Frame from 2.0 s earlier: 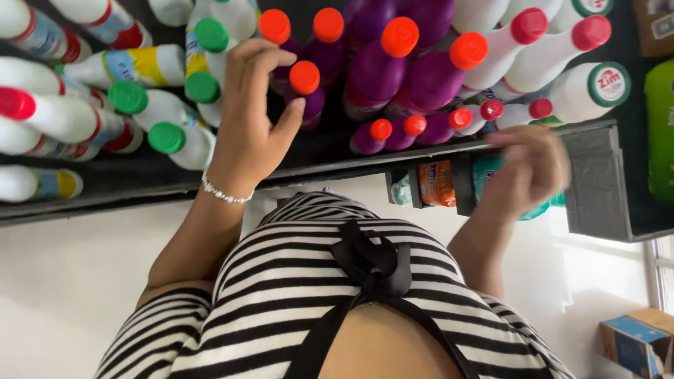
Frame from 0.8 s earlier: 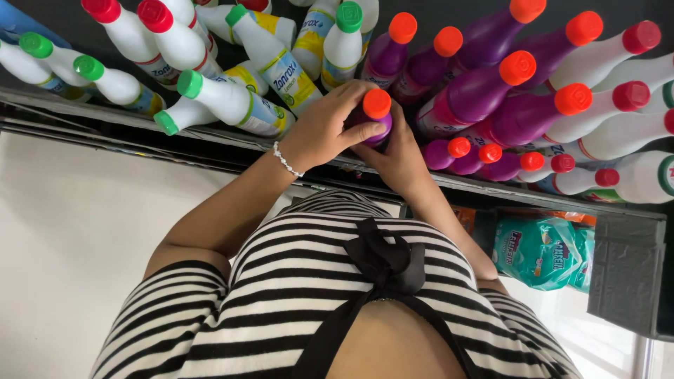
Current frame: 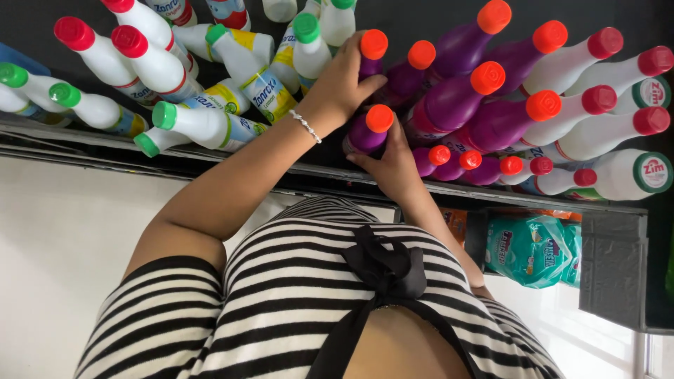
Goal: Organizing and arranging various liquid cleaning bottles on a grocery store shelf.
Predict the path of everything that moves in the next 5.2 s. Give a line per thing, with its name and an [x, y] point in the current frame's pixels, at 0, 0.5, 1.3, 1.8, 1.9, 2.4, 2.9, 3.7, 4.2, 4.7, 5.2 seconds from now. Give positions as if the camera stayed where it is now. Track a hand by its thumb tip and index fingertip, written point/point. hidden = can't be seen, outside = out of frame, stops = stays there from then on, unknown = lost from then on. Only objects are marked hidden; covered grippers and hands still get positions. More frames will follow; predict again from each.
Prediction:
medium purple bottle with orange cap: [368, 134] [368, 124] [359, 114] [364, 111] [363, 109] [385, 107] stops
medium purple bottle with orange cap: [369, 63] [344, 57] [357, 63] [370, 69] stops
medium purple bottle with orange cap: [405, 76] [405, 76] [413, 70] [381, 60] [386, 62] [416, 71] stops
large purple bottle with orange cap: [460, 47] [460, 47] [460, 47] [460, 47] [460, 47] [460, 47] [443, 43] [464, 48] stops
large purple bottle with orange cap: [449, 103] [449, 103] [449, 103] [449, 103] [449, 103] [449, 103] [445, 96] [460, 94] stops
large purple bottle with orange cap: [513, 61] [513, 61] [513, 61] [513, 61] [513, 61] [513, 61] [513, 61] [521, 79] [522, 71] [522, 57] [522, 57]
large purple bottle with orange cap: [498, 123] [498, 123] [498, 123] [498, 123] [498, 123] [498, 123] [498, 123] [498, 123] [500, 115] [516, 107] [516, 107]
small purple bottle with orange cap: [429, 160] [429, 160] [429, 160] [429, 160] [429, 160] [429, 160] [429, 160] [429, 160] [429, 160] [429, 160] [405, 152]
left hand: [383, 80]/[369, 33] [359, 71]/[340, 29] [411, 68]/[424, 31] [381, 52]/[394, 34] [382, 57]/[394, 42] [471, 47]/[468, 4] [472, 20]/[464, 9] [549, 61]/[583, 23] unknown
right hand: [350, 157]/[372, 110] [350, 149]/[368, 100] [345, 133]/[379, 86] [350, 132]/[379, 90] [351, 134]/[380, 89] [459, 139]/[476, 115] [458, 75]/[483, 43] [556, 117]/[618, 84] [503, 103]/[534, 71] [526, 139]/[553, 114] [459, 166]/[463, 140]

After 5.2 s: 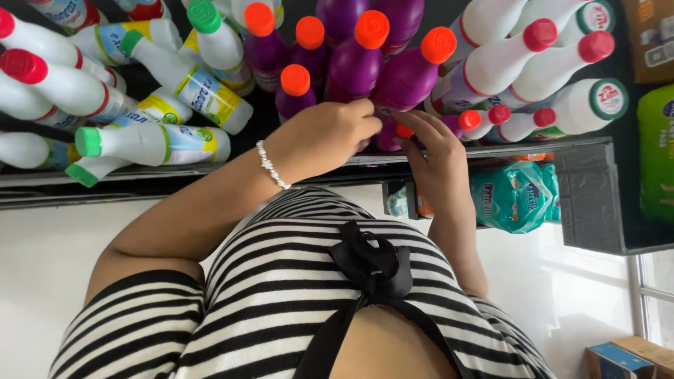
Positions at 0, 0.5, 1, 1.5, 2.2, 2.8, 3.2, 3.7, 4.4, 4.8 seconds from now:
small purple bottle with orange cap: [351, 135] [316, 134] [314, 128] [322, 150] stops
small purple bottle with orange cap: [392, 136] [343, 129] [350, 145] stops
small purple bottle with orange cap: [455, 125] [455, 125] [449, 122] [383, 126] [386, 140] stops
medium white bottle with red cap: [74, 91] [74, 91] [74, 91] [74, 91] [74, 91] [46, 94] [428, 112] [568, 124] [434, 138] [436, 131]
medium white bottle with red cap: [26, 103] [26, 103] [26, 103] [26, 103] hidden hidden hidden hidden [443, 61] [494, 27]
left hand: [364, 143]/[364, 138] [315, 136]/[322, 120] [332, 137]/[336, 109] [302, 120]/[300, 109] [112, 96]/[42, 56] [19, 66]/outside [435, 63]/outside unknown
right hand: [403, 143]/[400, 115] [351, 132]/[348, 104] [462, 123]/[473, 96] [392, 133]/[400, 108] [381, 147]/[378, 137] [368, 166]/[360, 152] [371, 193]/[449, 94] [497, 141]/[543, 123] [404, 146]/[447, 115] [410, 140]/[453, 107]

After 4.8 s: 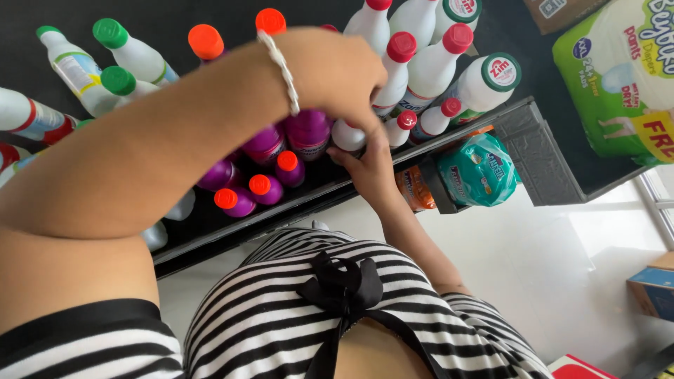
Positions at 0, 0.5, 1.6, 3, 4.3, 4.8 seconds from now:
large white bottle with red cap: [433, 69] [433, 69] [433, 69] [430, 66] [463, 58] [463, 58]
large white bottle with red cap: [415, 19] [415, 19] [415, 19] [415, 19] [429, 24] outside
white Zim canister with green lid: [484, 84] [484, 84] [460, 68] [511, 47] stops
medium white bottle with red cap: [349, 135] [344, 132] [344, 122] [348, 127] stops
left hand: [379, 128]/[352, 93] [344, 99]/[347, 94] [333, 104]/[329, 103] [338, 113]/[333, 110] [339, 109]/[334, 108] [338, 105]/[335, 108]
right hand: [329, 152]/[353, 109] [409, 150]/[422, 136] [436, 47]/outside [433, 57]/[453, 30] outside [381, 66]/[394, 24]

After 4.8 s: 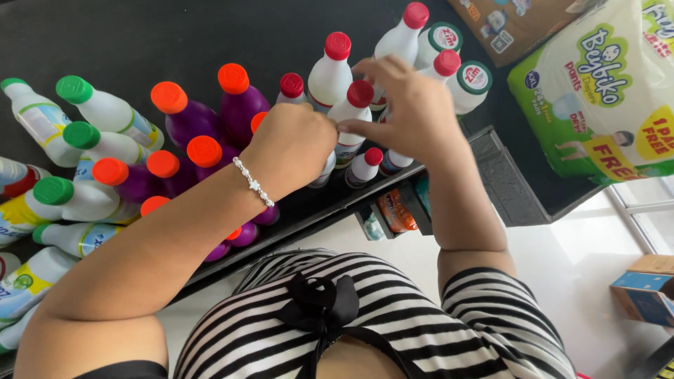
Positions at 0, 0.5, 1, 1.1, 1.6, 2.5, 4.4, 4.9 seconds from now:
large white bottle with red cap: [350, 119] [375, 104] [390, 104] stops
large white bottle with red cap: [330, 77] [330, 77] [339, 85] [341, 87] [358, 75] [358, 86] hidden hidden
small white bottle with red cap: [396, 160] [396, 160] [396, 160] [396, 160] [412, 147] [450, 139] stops
small white bottle with red cap: [363, 168] [363, 168] [363, 168] [363, 168] [363, 168] [370, 167] [440, 127] [440, 127]
medium white bottle with red cap: [324, 168] [321, 151] [320, 147] [320, 147] [320, 147] [327, 157] hidden [346, 99]
left hand: [316, 142]/[313, 145] [305, 138]/[307, 140] [349, 68]/[356, 37] [354, 69]/[359, 45] [375, 58]/[378, 34] [308, 141]/[321, 128] unknown
right hand: [356, 105]/[365, 65] [379, 77]/[399, 58] [428, 99]/[449, 68] [447, 128]/[468, 110] [397, 166]/[423, 141] [364, 180]/[394, 144] [205, 305]/[195, 308] [221, 324]/[172, 257]

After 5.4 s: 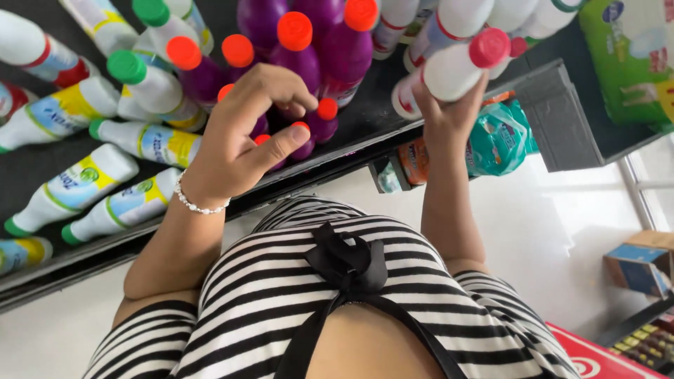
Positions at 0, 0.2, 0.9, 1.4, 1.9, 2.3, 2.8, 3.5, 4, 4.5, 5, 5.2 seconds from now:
small purple bottle with orange cap: [322, 120] [322, 120] [322, 120] [322, 120] [322, 120] [322, 120] [322, 120] [322, 120] [322, 120] [322, 120] [322, 120] [343, 123]
medium white bottle with red cap: [449, 74] [414, 63] [413, 58] [413, 58] [413, 58] [413, 58] hidden hidden hidden hidden hidden hidden
medium white bottle with red cap: [37, 51] [37, 51] [37, 51] [37, 51] [32, 76] [54, 211] [431, 145] [447, 98] [436, 90] [434, 83] stops
medium white bottle with red cap: hidden hidden outside outside outside outside [261, 67] [423, 18] [429, 21] hidden hidden hidden
left hand: [307, 130]/[300, 106] [318, 143]/[322, 123] [251, 150]/[246, 145] outside [1, 30]/outside outside [496, 76]/[495, 65] [443, 87]/[441, 70] [416, 86]/[426, 68] [181, 134]/[179, 138] [225, 184]/[219, 174] [295, 181]/[271, 162]
right hand: [415, 87]/[461, 53] [382, 78]/[417, 38] [386, 71]/[419, 21] [289, 168]/[295, 142] [285, 177]/[283, 163] [290, 172]/[291, 131] [367, 198]/[391, 119] [405, 117]/[435, 79] [409, 119]/[449, 75] [405, 106]/[448, 71] [347, 129]/[371, 86] [348, 125]/[360, 97]

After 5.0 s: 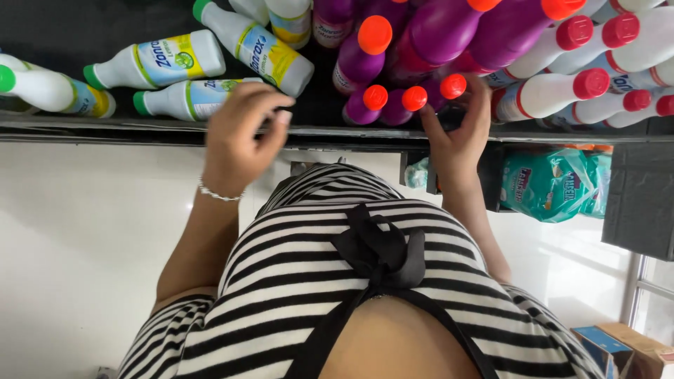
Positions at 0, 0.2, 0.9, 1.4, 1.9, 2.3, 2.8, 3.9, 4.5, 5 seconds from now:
small purple bottle with orange cap: [363, 106] [363, 106] [375, 97] [379, 100] [368, 113] [336, 150] stops
small purple bottle with orange cap: [401, 106] [401, 106] [401, 106] [416, 102] [407, 111] [381, 150] stops
small purple bottle with orange cap: [440, 93] [440, 97] [465, 95] [459, 100] [444, 108] [428, 148] stops
white Zonrox bottle with green cap: [258, 48] [258, 48] [258, 48] [258, 48] [258, 48] [224, 48] [196, 4] [136, 24] stops
white Zonrox bottle with green cap: [289, 17] [289, 17] [289, 17] [289, 17] [289, 17] [289, 17] [289, 17] [307, 76] [311, 104] [311, 104]
left hand: [286, 113]/[285, 100] [352, 139]/[338, 110] [384, 128]/[352, 121] [380, 128]/[346, 126] [377, 132]/[345, 127] [307, 108]/[302, 78] [266, 82]/[258, 76] [316, 118]/[320, 51] outside outside
right hand: [423, 110]/[470, 74] [426, 106]/[453, 81] [431, 111]/[467, 80] [402, 121]/[476, 71] [399, 124]/[477, 82] [422, 138]/[493, 113] [338, 171]/[342, 163] [313, 161]/[316, 157] [316, 166]/[319, 165] [316, 161]/[321, 159]

